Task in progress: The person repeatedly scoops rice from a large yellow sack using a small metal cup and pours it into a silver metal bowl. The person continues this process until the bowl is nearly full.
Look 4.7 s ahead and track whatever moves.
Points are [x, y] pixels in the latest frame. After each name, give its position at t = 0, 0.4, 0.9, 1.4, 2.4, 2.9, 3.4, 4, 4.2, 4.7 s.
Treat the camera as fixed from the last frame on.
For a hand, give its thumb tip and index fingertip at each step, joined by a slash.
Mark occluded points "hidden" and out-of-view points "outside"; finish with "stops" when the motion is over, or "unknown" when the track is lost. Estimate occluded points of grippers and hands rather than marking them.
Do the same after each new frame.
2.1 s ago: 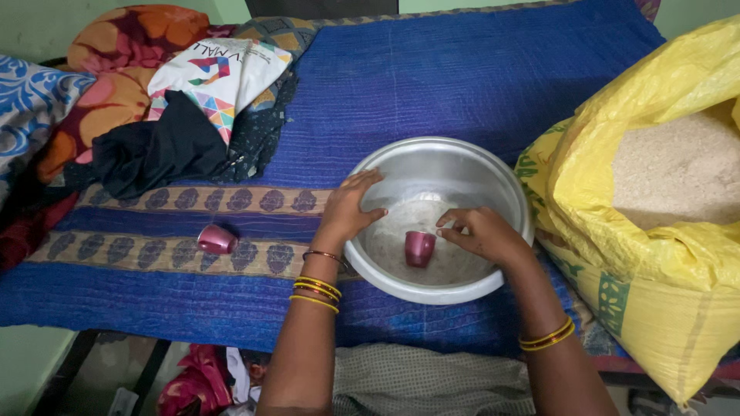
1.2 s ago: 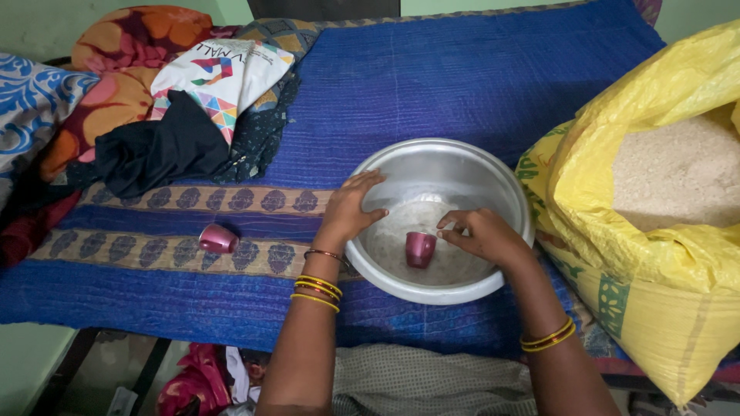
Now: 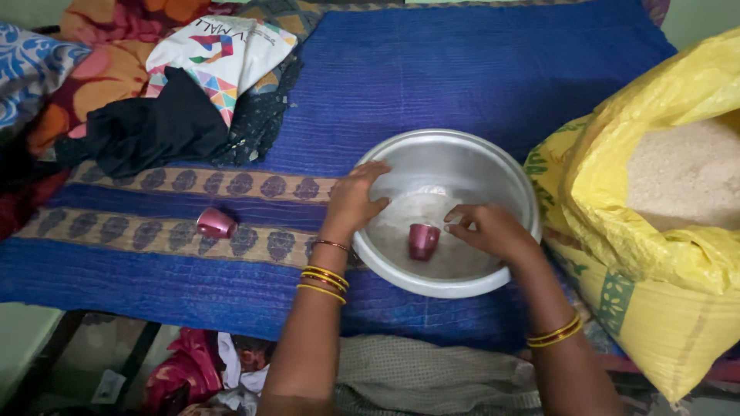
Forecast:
small pink metal cup: [423, 240] [423, 240] [424, 243] [435, 225] [724, 139] [732, 155] [729, 153] [727, 152] outside [538, 109]
left hand: [390, 201]/[389, 166] [395, 221]/[392, 169] [398, 223]/[390, 169] [395, 214]/[375, 164] [698, 272]/[691, 217] outside/[728, 157] [686, 140]/[626, 142] outside [607, 92]/[632, 82] [348, 156]/[360, 139]
right hand: [450, 230]/[449, 220] [446, 249]/[422, 212] [450, 255]/[438, 253] [437, 222]/[437, 217] [734, 143]/[725, 135] [737, 160]/[724, 153] [700, 171]/[714, 168] outside outside [585, 106]/[578, 120]

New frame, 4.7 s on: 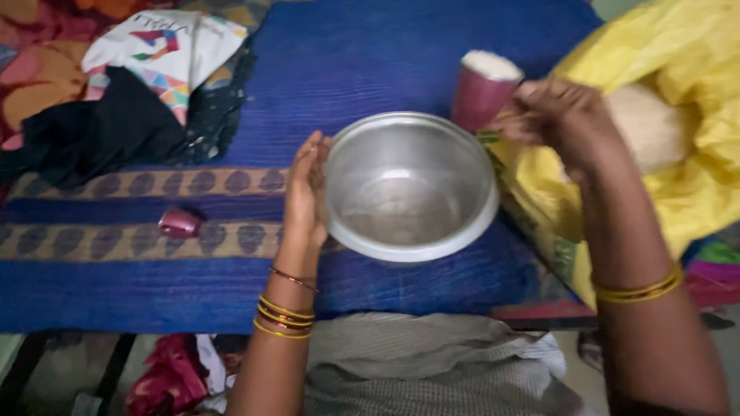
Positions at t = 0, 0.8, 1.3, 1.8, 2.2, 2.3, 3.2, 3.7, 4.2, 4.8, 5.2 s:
small pink metal cup: [483, 92] [414, 185] [420, 194] [422, 190] [422, 186] [424, 190] [433, 181] [432, 186] [420, 193] [420, 191] [419, 197]
left hand: [309, 147]/[320, 130] [387, 175]/[374, 154] [351, 146]/[341, 129] [350, 148]/[343, 132] [349, 147]/[342, 133] [350, 148]/[342, 133] [356, 152]/[345, 133] [356, 154]/[355, 137] [446, 272]/[455, 242] [387, 252]/[384, 234] [455, 238]/[448, 221]
right hand: [525, 87]/[519, 101] [433, 180]/[438, 187] [432, 191]/[442, 187] [433, 189]/[444, 185] [437, 185]/[444, 183] [435, 185]/[442, 183] [438, 189]/[440, 186] [438, 189]/[441, 181] [429, 193]/[437, 191] [428, 194]/[437, 189] [448, 198]/[452, 182]

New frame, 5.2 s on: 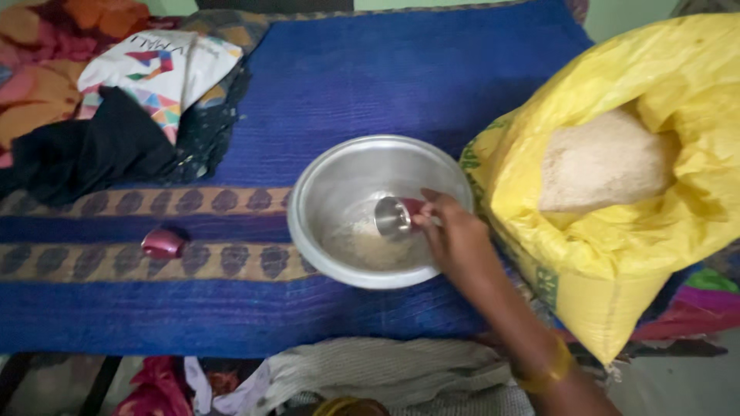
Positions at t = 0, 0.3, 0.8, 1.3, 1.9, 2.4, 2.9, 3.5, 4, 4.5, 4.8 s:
small pink metal cup: [398, 217] [667, 101] [620, 142] [612, 139] [603, 136] [472, 107] [387, 173] [397, 197] [398, 201] stops
left hand: [434, 260]/[428, 242] [585, 226]/[599, 232] [568, 143]/[549, 145] [595, 127]/[542, 123] [581, 70]/[583, 93] [316, 152]/[343, 131] [298, 172]/[314, 165] [317, 179]/[335, 192] [315, 172]/[334, 187] [325, 178]/[314, 154] [303, 172]/[280, 151]
right hand: [426, 218]/[431, 202] [715, 122]/[730, 125] [625, 145]/[616, 137] [592, 154]/[598, 154] [648, 134]/[637, 139] [518, 102]/[514, 111] [413, 169]/[415, 174] [413, 190]/[420, 194] [408, 195]/[417, 192] stops

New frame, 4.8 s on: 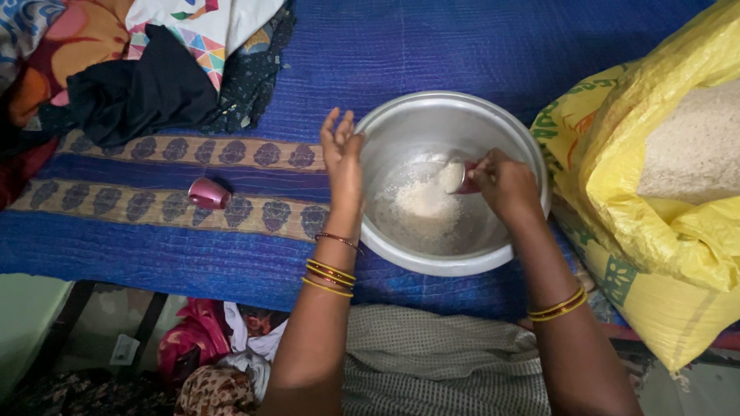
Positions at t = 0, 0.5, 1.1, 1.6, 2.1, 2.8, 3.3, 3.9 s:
small pink metal cup: [460, 177] [459, 182] [460, 178] [453, 183] [458, 182] [672, 137] [736, 112] [693, 138]
left hand: [360, 134]/[335, 108] [360, 135]/[335, 108] [362, 138]/[340, 109] [365, 138]/[346, 109] [367, 138]/[348, 110] [418, 124]/[416, 97] [721, 141]/[684, 127] [674, 114]/[624, 119]
right hand: [473, 173]/[480, 169] [471, 174]/[476, 174] [469, 174]/[474, 158] [461, 183]/[470, 177] [465, 186]/[472, 179] outside outside [692, 134]/[705, 122]

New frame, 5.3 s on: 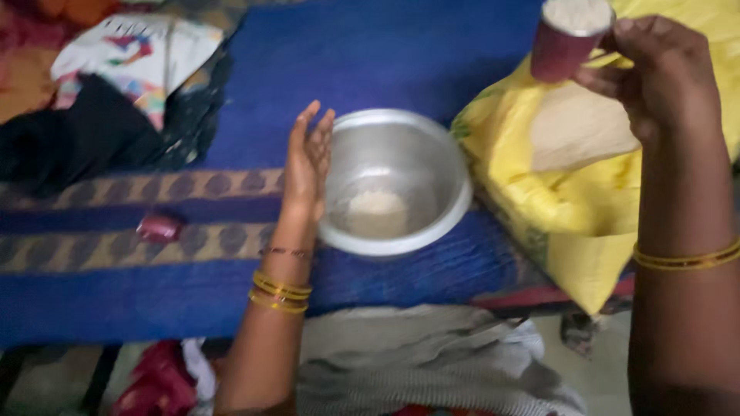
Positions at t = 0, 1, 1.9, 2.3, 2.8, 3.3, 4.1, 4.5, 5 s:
small pink metal cup: [569, 38] [390, 165] [394, 164] [394, 164] [394, 164] [396, 167] [392, 169] stops
left hand: [298, 117]/[318, 101] [318, 134]/[313, 122] [311, 135]/[302, 122] stops
right hand: [630, 27]/[616, 36] [409, 158]/[412, 164] [408, 162]/[411, 161] [408, 160]/[411, 161] [410, 164]/[414, 163] [410, 167]/[415, 161] [405, 169]/[408, 167] [403, 174]/[404, 162] [398, 184]/[399, 165]

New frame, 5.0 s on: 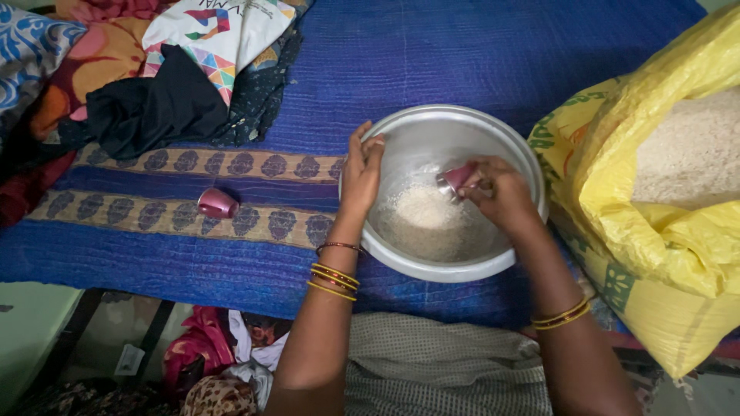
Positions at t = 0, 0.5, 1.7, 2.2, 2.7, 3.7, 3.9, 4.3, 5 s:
small pink metal cup: [457, 181] [456, 170] [666, 149] [700, 137] outside [447, 142] [447, 167] [451, 169] [454, 168]
left hand: [378, 139]/[367, 122] [363, 138]/[356, 118] [667, 137]/[623, 145] outside/[687, 90] [656, 111]/[642, 64] [347, 140]/[347, 121] [384, 142]/[383, 127] [363, 134]/[357, 119] [350, 136]/[351, 126]
right hand: [463, 197]/[467, 175] [461, 180]/[469, 173] [675, 141]/[688, 137] [737, 131]/[729, 132] outside [487, 131]/[484, 138] [470, 161]/[468, 164] [476, 161]/[475, 166] [479, 166]/[480, 167]

